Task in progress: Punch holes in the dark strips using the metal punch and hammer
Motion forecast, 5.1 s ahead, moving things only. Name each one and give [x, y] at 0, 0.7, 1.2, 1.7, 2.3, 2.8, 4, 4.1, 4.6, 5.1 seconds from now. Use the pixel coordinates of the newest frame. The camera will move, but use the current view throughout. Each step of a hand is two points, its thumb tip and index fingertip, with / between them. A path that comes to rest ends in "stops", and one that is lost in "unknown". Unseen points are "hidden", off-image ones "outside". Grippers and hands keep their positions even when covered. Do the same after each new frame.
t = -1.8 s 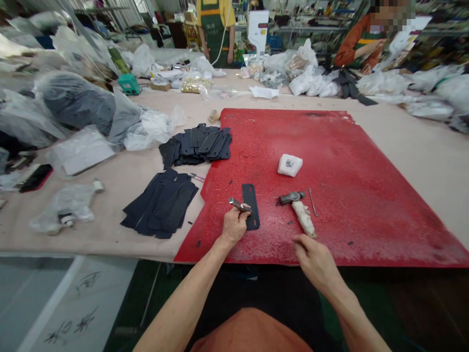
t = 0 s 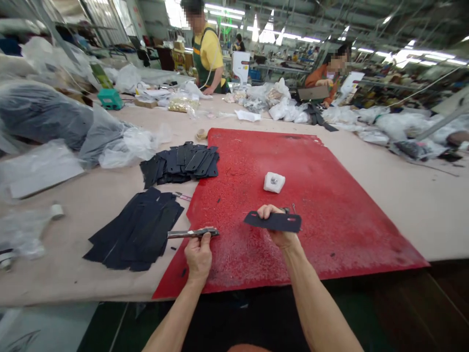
metal punch: [193, 234] [198, 231] [202, 234] [206, 235] [208, 233] [201, 231] [238, 216] [239, 216] [243, 215] [248, 216]
dark strip: [273, 222] [285, 217] [226, 186] [185, 169] [185, 169] hidden hidden hidden hidden hidden
dark strip: hidden hidden hidden [149, 226] [155, 214] [247, 246] [248, 246] [249, 246] [248, 248] [250, 250]
left hand: [208, 232]/[210, 230] [212, 231]/[212, 230] [212, 236]/[217, 235] [214, 242]/[218, 241] [214, 240]/[218, 241] [214, 233]/[217, 230] [248, 221]/[250, 218] stops
right hand: [270, 211]/[267, 219] [281, 199]/[275, 216] [229, 189]/[231, 191] [164, 227]/[151, 224] [164, 215]/[167, 215] [250, 241]/[251, 228] [251, 249]/[251, 233] [251, 249]/[251, 232] [251, 250]/[251, 232] [268, 242]/[268, 227]

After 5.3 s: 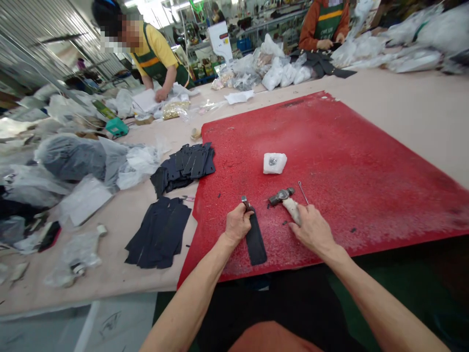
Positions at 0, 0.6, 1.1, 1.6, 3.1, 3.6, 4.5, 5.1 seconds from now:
metal punch: [246, 204] [249, 202] [249, 203] [250, 208] [226, 224] [235, 231] stops
hammer with white wrapped handle: [290, 206] [298, 150] [292, 160] hidden [297, 198] stops
dark strip: [255, 239] [255, 239] [255, 239] [255, 239] [245, 218] stops
left hand: [249, 212]/[252, 209] [250, 213]/[251, 212] [249, 213]/[250, 213] [249, 213]/[251, 213] [237, 231]/[241, 228] [244, 236]/[248, 231] stops
right hand: [292, 220]/[296, 209] [282, 196]/[292, 153] [273, 202]/[273, 149] unknown

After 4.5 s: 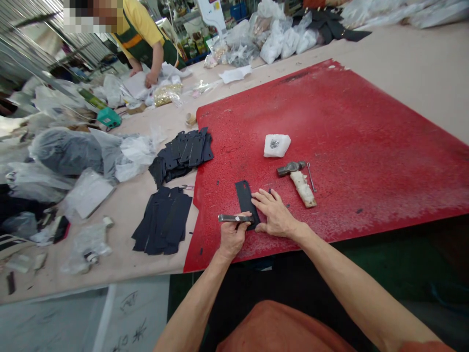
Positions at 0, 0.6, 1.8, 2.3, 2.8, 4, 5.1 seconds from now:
metal punch: [235, 218] [238, 218] [253, 214] [253, 214] [253, 216] [209, 217] [224, 229]
hammer with white wrapped handle: [300, 182] [300, 182] [302, 165] [364, 161] hidden [280, 188] [280, 188]
dark strip: [246, 203] [247, 204] [245, 202] [245, 202] [245, 202] [247, 206] [225, 202]
left hand: [247, 221]/[250, 217] [247, 221]/[252, 217] [252, 223]/[256, 222] [251, 223]/[253, 225] [252, 223]/[254, 224] [222, 218]/[225, 216] [226, 235]/[227, 233]
right hand: [257, 228]/[250, 202] [257, 228]/[250, 201] [294, 199]/[297, 161] [297, 253]/[306, 192] unknown

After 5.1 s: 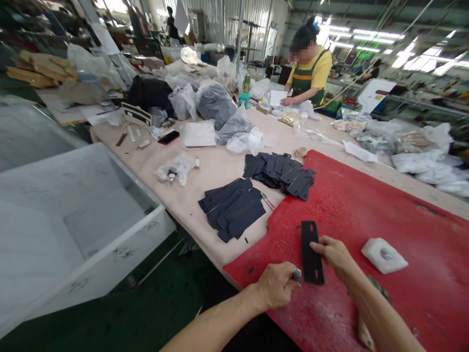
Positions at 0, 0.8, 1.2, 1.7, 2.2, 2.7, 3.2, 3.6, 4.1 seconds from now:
metal punch: [296, 276] [299, 276] [294, 272] [291, 269] [291, 264] [306, 256] [321, 257] stops
dark strip: [311, 252] [293, 176] hidden hidden hidden hidden hidden hidden hidden
dark strip: hidden hidden hidden [252, 218] [319, 292] [316, 299] [310, 299] stops
left hand: [295, 283]/[298, 284] [296, 284]/[298, 286] [292, 280]/[300, 281] [294, 275]/[302, 274] [299, 274]/[303, 271] [317, 269]/[319, 269] [331, 271]/[335, 271] stops
right hand: [311, 240]/[317, 246] [254, 223]/[251, 219] [256, 223]/[253, 219] [262, 218]/[260, 218] [343, 307]/[326, 299] [336, 316]/[334, 293] [323, 316]/[326, 290] stops

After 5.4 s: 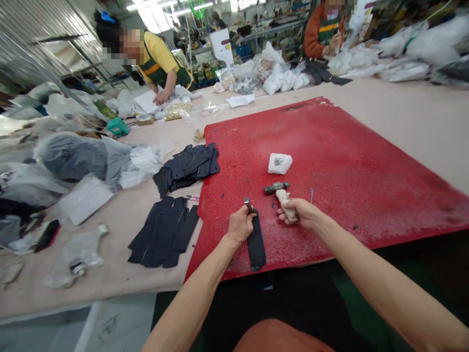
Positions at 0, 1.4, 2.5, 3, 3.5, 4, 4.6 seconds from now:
metal punch: [250, 206] [254, 210] [217, 203] [225, 221] [234, 227] [236, 226] [245, 228]
dark strip: [256, 242] [256, 242] [254, 239] [247, 218] [246, 217] [246, 216] [245, 213]
left hand: [252, 215]/[255, 213] [253, 216]/[254, 216] [228, 207]/[231, 207] [235, 227]/[239, 225] [244, 232]/[248, 227] [246, 231]/[251, 227] [249, 232]/[254, 229]

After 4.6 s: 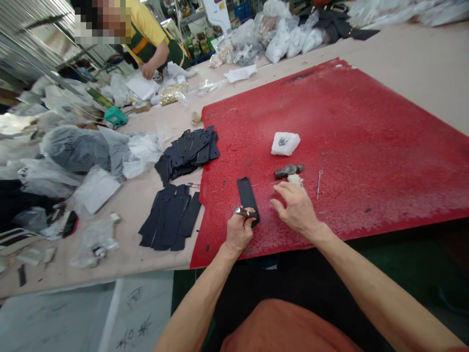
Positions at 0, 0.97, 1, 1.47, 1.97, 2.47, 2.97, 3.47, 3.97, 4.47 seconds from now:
metal punch: [245, 213] [254, 208] [254, 208] [253, 209] [253, 209] [249, 210] [223, 209] [218, 222] [222, 221] [222, 220]
hammer with white wrapped handle: [294, 181] [285, 181] [286, 179] [311, 165] [374, 152] [286, 185] [297, 191] stops
left hand: [249, 217]/[255, 214] [252, 219]/[253, 221] [252, 219]/[253, 221] [252, 218]/[252, 221] [252, 218]/[253, 220] [251, 219]/[254, 218] [235, 211]/[238, 209] [228, 221]/[231, 218] stops
right hand: [274, 202]/[273, 188] [280, 206]/[283, 172] [279, 211]/[283, 172] unknown

